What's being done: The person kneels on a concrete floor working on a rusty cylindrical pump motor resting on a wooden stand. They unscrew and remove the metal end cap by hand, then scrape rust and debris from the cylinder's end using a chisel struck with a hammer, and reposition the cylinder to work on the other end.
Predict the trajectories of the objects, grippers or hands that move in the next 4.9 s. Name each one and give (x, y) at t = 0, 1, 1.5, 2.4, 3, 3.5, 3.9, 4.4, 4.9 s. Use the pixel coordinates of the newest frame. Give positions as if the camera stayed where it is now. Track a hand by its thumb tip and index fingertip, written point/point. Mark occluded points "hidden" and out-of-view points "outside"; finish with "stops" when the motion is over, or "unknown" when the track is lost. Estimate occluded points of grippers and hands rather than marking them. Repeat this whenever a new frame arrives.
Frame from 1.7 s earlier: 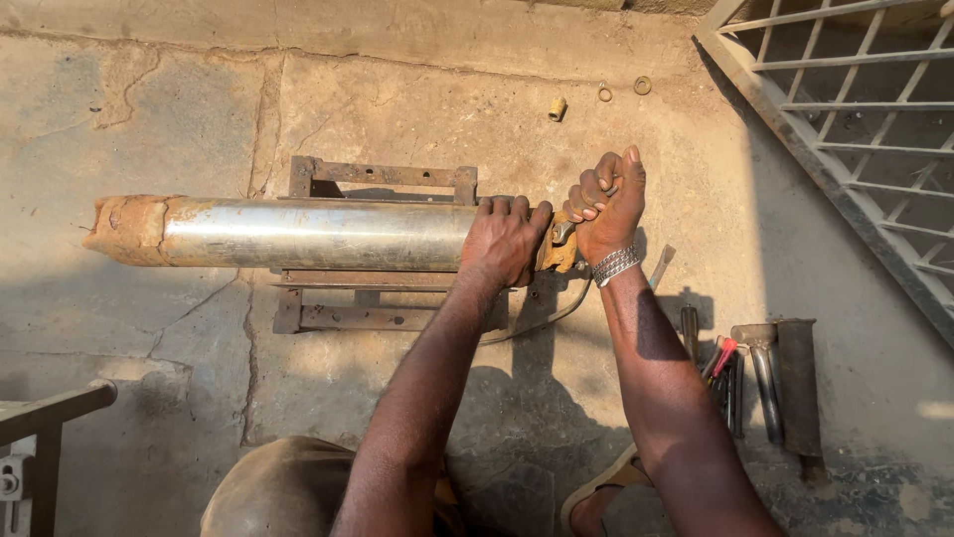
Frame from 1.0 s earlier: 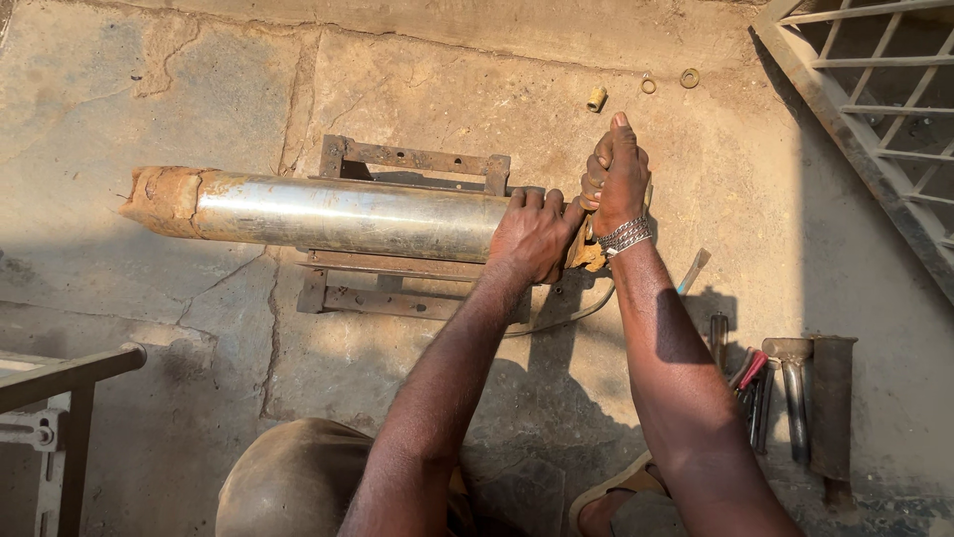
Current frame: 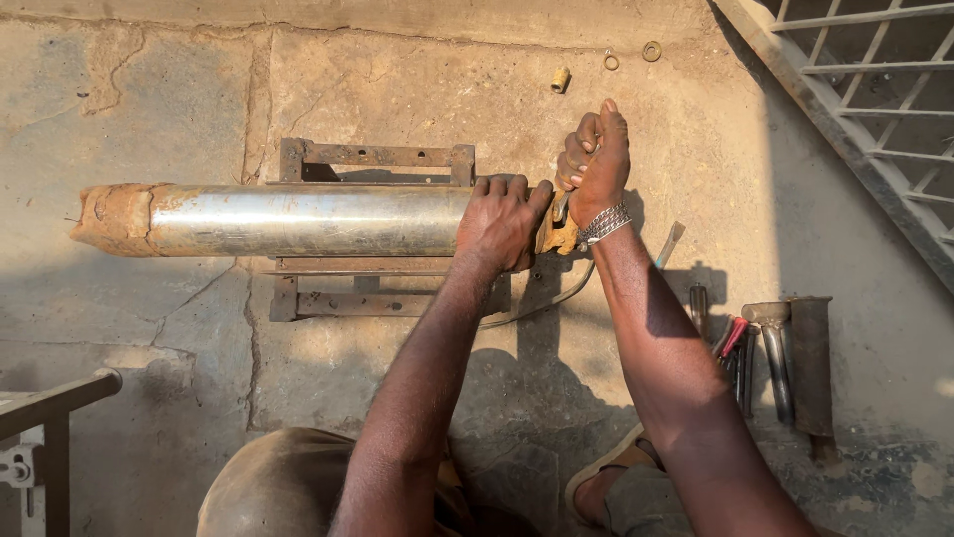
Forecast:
steel open-ended wrench: (572, 191) (576, 194) (616, 193) (574, 195) (588, 194) (599, 221) (570, 198) (590, 185) (570, 231)
right hand: (613, 101)/(595, 148) (615, 123)/(596, 168) (674, 148)/(641, 183) (619, 118)/(600, 158) (633, 132)/(610, 169) (651, 214)/(628, 236) (595, 141)/(586, 175) (643, 109)/(616, 151) (570, 254)/(574, 264)

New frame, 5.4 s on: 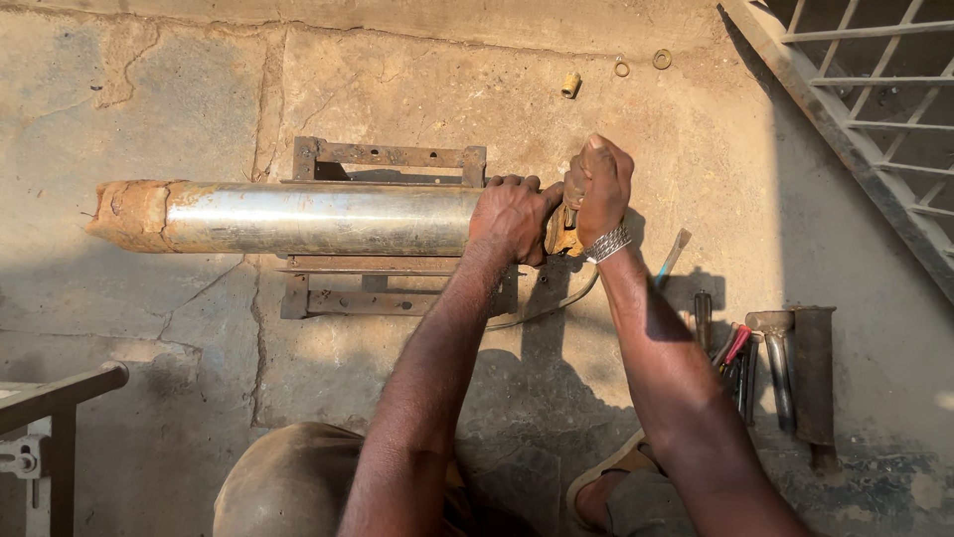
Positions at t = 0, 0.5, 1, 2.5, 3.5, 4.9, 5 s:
steel open-ended wrench: (580, 201) (582, 197) (606, 212) (623, 190) (582, 197) (580, 185) (579, 185)
right hand: (598, 143)/(594, 178) (632, 119)/(615, 156) (648, 177)/(630, 211) (682, 141)/(658, 176) (620, 121)/(602, 156) (606, 83)/(593, 131) (602, 83)/(595, 130)

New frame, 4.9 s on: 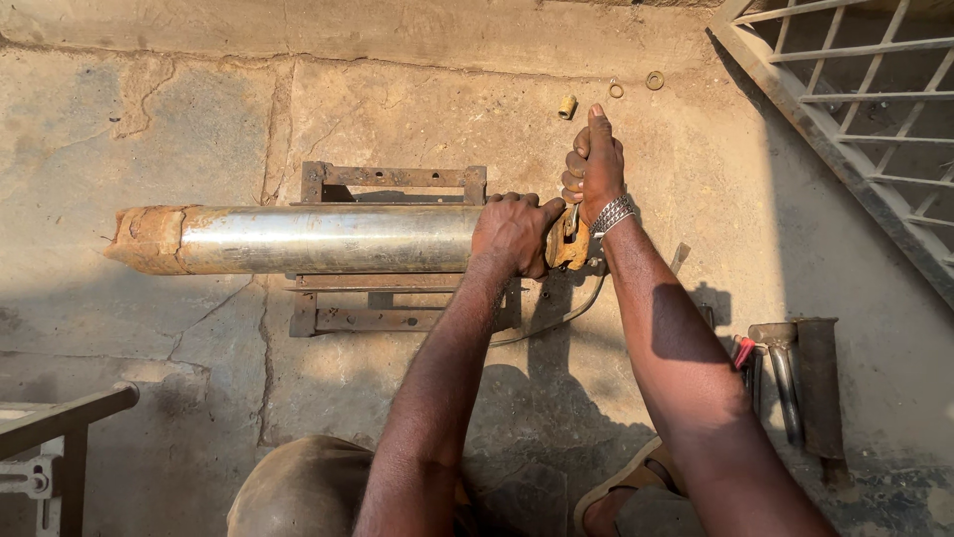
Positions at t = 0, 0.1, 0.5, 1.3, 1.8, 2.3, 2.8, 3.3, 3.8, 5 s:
steel open-ended wrench: (578, 201) (578, 202) (573, 246) (592, 215) (582, 222) (585, 209) (617, 215) (593, 210) (589, 247) (584, 232)
right hand: (601, 104)/(589, 149) (597, 104)/(591, 149) (581, 265)/(581, 277) (646, 151)/(627, 176) (604, 177)/(599, 204) (627, 130)/(607, 161) (672, 172)/(642, 195) (644, 146)/(619, 173) (613, 253)/(610, 263) (606, 221)/(593, 233)

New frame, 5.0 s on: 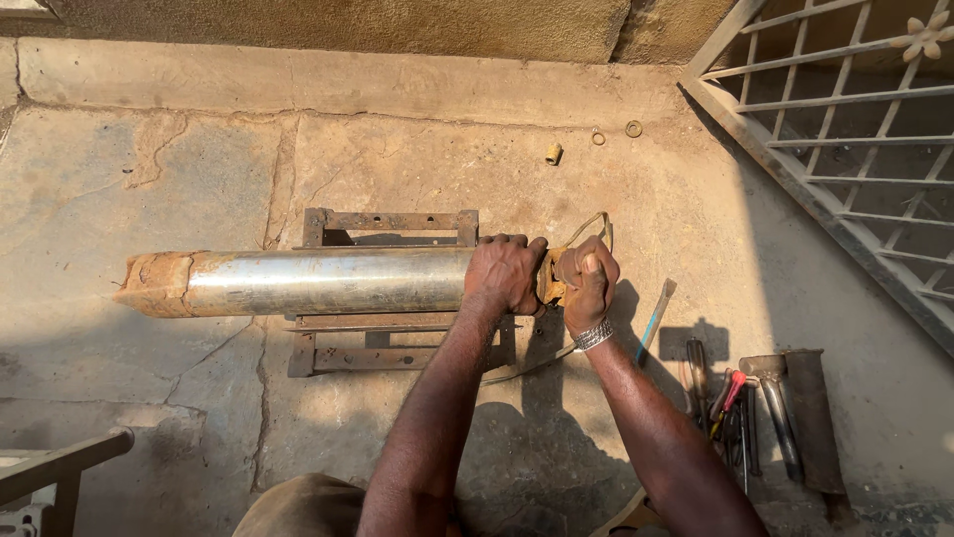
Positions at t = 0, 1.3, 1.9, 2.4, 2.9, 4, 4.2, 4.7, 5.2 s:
rusty steel cylindrical pump motor: (344, 280) (350, 279) (356, 281) (356, 275) (366, 272) (360, 272) (361, 273) (357, 273) (353, 273)
steel open-ended wrench: (572, 268) (559, 282) (567, 272) (553, 260) hidden hidden hidden hidden (596, 237)
left hand: (536, 310)/(532, 253) (535, 301)/(533, 252) (535, 309)/(533, 253) (535, 307)/(532, 246) (552, 287)/(540, 247) (548, 270)/(535, 240) (555, 274)/(534, 243) (483, 303)/(516, 240) (534, 301)/(536, 236)
right hand: (593, 257)/(582, 269) (541, 304)/(556, 309) (556, 279)/(559, 268) (567, 273)/(556, 255) (545, 247)/(554, 225) (549, 238)/(536, 248) (550, 238)/(536, 253) (534, 238)/(552, 266) (610, 199)/(587, 234)

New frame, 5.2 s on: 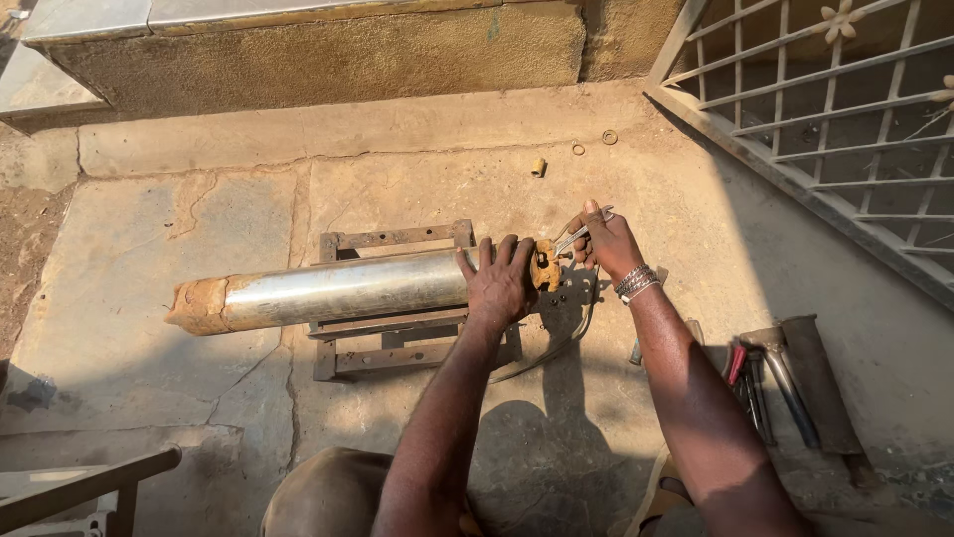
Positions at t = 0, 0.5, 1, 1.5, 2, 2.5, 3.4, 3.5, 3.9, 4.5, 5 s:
steel open-ended wrench: (583, 231) (553, 229) (548, 221) (557, 224) (584, 230) (545, 287) (572, 229) (559, 222) (565, 282) (569, 275) (558, 274)
right hand: (590, 196)/(575, 230) (528, 196)/(548, 231) (528, 218)/(547, 233) (542, 206)/(545, 225) (564, 217)/(560, 232) (535, 261)/(540, 262) (559, 214)/(557, 233) (547, 203)/(549, 222) (544, 268)/(549, 266) (550, 263)/(556, 266) (541, 256)/(549, 260)

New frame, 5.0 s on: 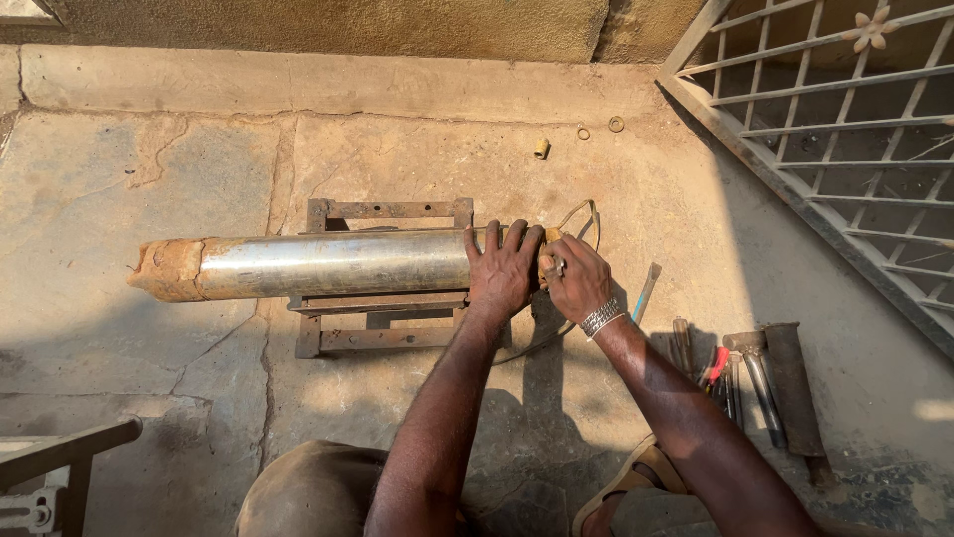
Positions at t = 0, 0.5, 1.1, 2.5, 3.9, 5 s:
steel open-ended wrench: (558, 264) (574, 222) (566, 232) (589, 213) (560, 217) (567, 320)
left hand: (534, 280)/(536, 226) (539, 282)/(536, 224) (539, 282)/(536, 227) (542, 288)/(536, 230) (528, 263)/(528, 248) (501, 291)/(508, 220)
right hand: (542, 245)/(549, 249) (556, 209)/(557, 226) (551, 217)/(551, 233) (585, 191)/(570, 218) (556, 192)/(543, 207) (591, 296)/(591, 296)

